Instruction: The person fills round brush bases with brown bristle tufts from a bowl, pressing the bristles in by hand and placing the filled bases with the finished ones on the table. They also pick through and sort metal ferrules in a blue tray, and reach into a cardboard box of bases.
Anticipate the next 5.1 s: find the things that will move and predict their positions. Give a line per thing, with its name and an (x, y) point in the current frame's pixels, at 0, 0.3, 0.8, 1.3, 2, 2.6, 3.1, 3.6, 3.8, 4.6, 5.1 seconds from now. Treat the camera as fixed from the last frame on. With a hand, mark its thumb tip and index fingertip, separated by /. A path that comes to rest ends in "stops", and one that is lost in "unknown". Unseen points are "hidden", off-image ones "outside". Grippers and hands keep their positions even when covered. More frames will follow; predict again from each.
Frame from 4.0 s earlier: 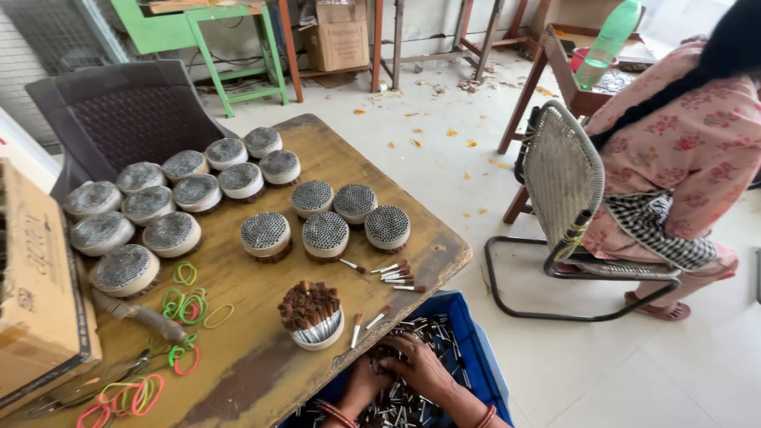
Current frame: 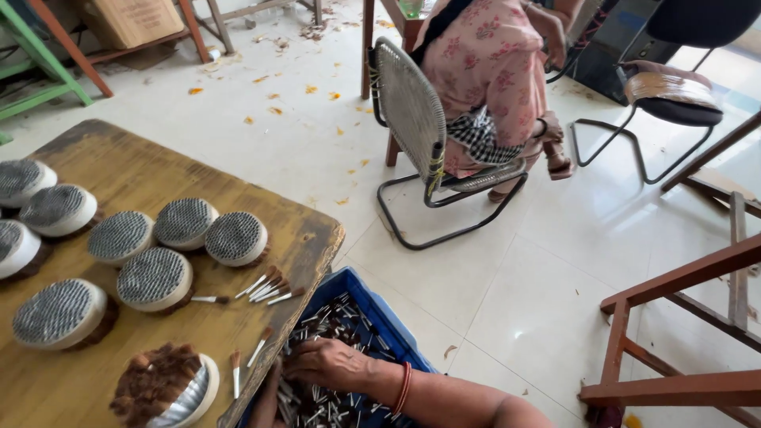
handful of bristle tufts in metal ferrules: (289, 360) (296, 365) (297, 357) (305, 356) (296, 373) (298, 364) (278, 374) (293, 370) (291, 361) (292, 375) (292, 367)
left hand: (283, 361)/(285, 348) (317, 359)/(313, 338) (316, 354)/(315, 344) (328, 361)/(321, 344) (293, 350)/(299, 335) (300, 355)/(300, 338) (274, 347)/(285, 337) (316, 374)/(315, 344) (316, 361)/(302, 336) (304, 363)/(302, 337) (274, 348)/(288, 336)
right hand: (297, 382)/(289, 374) (299, 404)/(279, 347) (294, 386)/(276, 356) (301, 367)/(288, 354) (294, 380)/(278, 359) (298, 361)/(288, 354) (296, 387)/(277, 386) (295, 401)/(268, 354) (296, 384)/(279, 353) (295, 393)/(269, 346) (302, 372)/(283, 368)

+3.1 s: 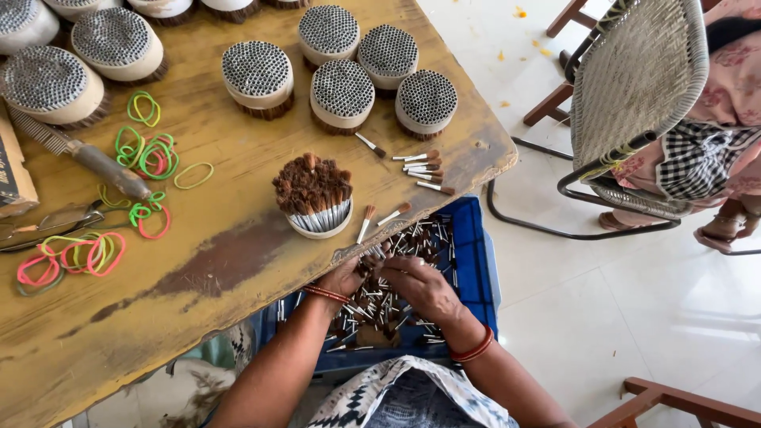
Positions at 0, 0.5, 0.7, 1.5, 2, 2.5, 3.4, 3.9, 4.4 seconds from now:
left hand: (370, 235)/(381, 233) (399, 280)/(404, 255) (393, 268)/(390, 240) (392, 265)/(394, 242) (372, 236)/(385, 233) (396, 276)/(401, 253) (389, 256)/(388, 244) (399, 271)/(399, 248) (386, 243)/(391, 236)
right hand: (391, 283)/(380, 273) (379, 293)/(381, 240) (387, 280)/(388, 246) (384, 286)/(386, 235) (400, 274)/(390, 261) (379, 287)/(386, 237) (398, 265)/(396, 253) (380, 286)/(385, 235) (397, 262)/(394, 257)

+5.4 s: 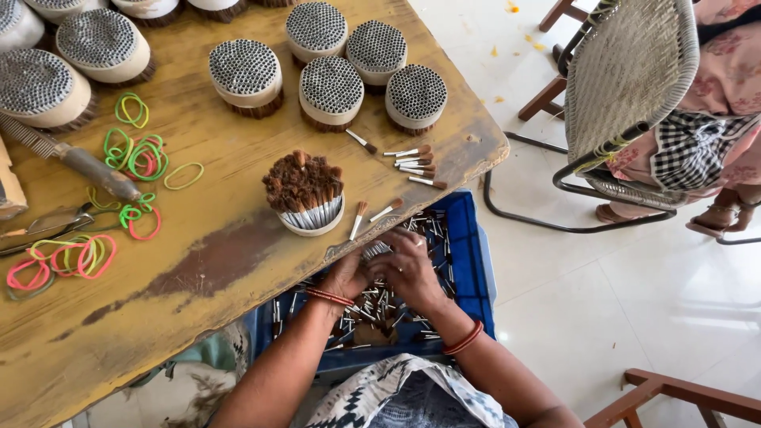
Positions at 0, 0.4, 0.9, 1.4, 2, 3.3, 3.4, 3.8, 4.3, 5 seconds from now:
handful of bristle tufts in metal ferrules: (375, 251) (377, 254) (378, 261) (380, 256) (397, 256) (386, 253) (381, 247) (392, 254) (388, 273) (398, 258)
left hand: (369, 232)/(380, 230) (382, 240)/(387, 228) (382, 246)/(382, 233) (396, 274)/(403, 252) (407, 273)/(400, 235) (394, 268)/(397, 228) (395, 263)/(396, 235) (404, 270)/(400, 231) (397, 255)/(397, 240) (423, 279)/(409, 209)
right hand: (379, 269)/(375, 262) (393, 260)/(393, 240) (402, 249)/(401, 244) (374, 289)/(373, 236) (394, 254)/(392, 243) (399, 239)/(397, 237) (405, 237)/(404, 233) (405, 238)/(404, 239) (384, 298)/(393, 254) (412, 288)/(407, 235)

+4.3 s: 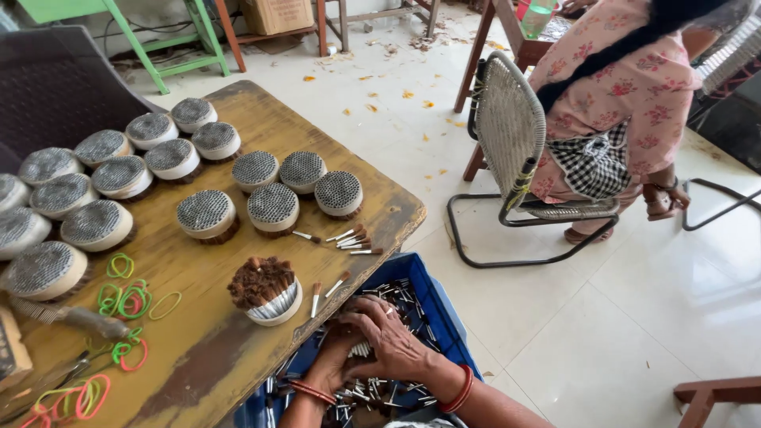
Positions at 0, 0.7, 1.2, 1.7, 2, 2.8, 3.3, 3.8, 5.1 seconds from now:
white ring filled with brown bristle tufts: (266, 291) (266, 291) (266, 291) (266, 291) (266, 291) (266, 291) (266, 291) (266, 291) (230, 287)
handful of bristle tufts in metal ferrules: (358, 345) (344, 324) (272, 297) (231, 270) (221, 273) (214, 278) (204, 267) (218, 270) hidden
left hand: (368, 327)/(367, 314) (370, 336)/(345, 281) (290, 310)/(279, 275) (243, 266)/(240, 257) (239, 268)/(245, 264) (250, 286)/(221, 237) (215, 258)/(227, 249) (233, 263)/(239, 268) (259, 297)/(189, 235)
right hand: (351, 366)/(348, 323) (359, 344)/(343, 302) (295, 286)/(289, 265) (272, 294)/(263, 279) (270, 293)/(260, 263) (222, 285)/(209, 264) (277, 284)/(273, 278) (276, 296)/(263, 290) (234, 287)/(219, 281)

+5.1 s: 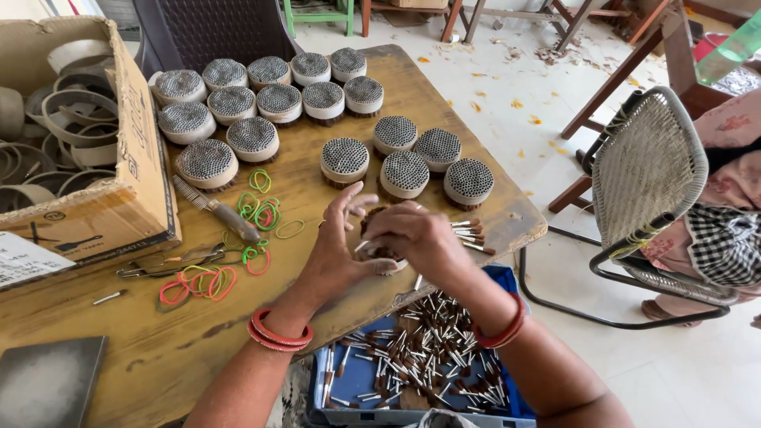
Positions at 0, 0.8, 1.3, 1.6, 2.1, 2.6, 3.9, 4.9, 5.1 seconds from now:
small bunch of bristle tufts in metal ferrules: (468, 233) (468, 233) (468, 233) (459, 231) (423, 226) (387, 234) hidden hidden hidden
left hand: (389, 260)/(354, 182) (394, 274)/(375, 194) (393, 264)/(367, 185) (393, 259)/(362, 188) (395, 249)/(382, 202) (378, 234)/(381, 227) (390, 265)/(360, 188) (397, 293)/(393, 281) (400, 295)/(397, 278)
right hand: (382, 244)/(372, 234) (399, 264)/(387, 254) (380, 273)/(370, 216) (469, 247)/(453, 215) (435, 233)/(430, 232) (391, 236)/(385, 218) (371, 287)/(368, 208) (426, 320)/(428, 279) (414, 321)/(415, 290)

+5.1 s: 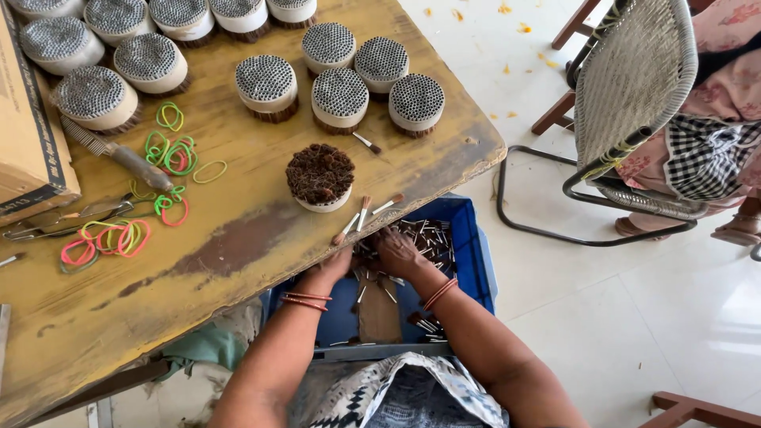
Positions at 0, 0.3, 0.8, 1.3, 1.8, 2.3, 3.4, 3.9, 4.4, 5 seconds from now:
handful of bristle tufts in metal ferrules: hidden hidden (381, 250) (373, 258) (376, 248) (374, 259) (367, 269) (368, 253) (369, 271) (364, 257)
left hand: (354, 238)/(351, 220) (354, 246)/(351, 230) (391, 260)/(388, 240) (381, 240)/(385, 236) (386, 245)/(391, 243) (389, 266)/(389, 251) (376, 252)/(381, 245) (368, 237)/(382, 236) (382, 266)/(388, 261) (373, 255)/(377, 244)
right hand: (371, 262)/(371, 231) (372, 245)/(373, 227) (389, 251)/(391, 224) (384, 256)/(382, 249) (400, 241)/(394, 231) (377, 256)/(371, 246) (359, 284)/(362, 239) (370, 281)/(357, 271) (363, 286)/(363, 242) (374, 265)/(362, 254)

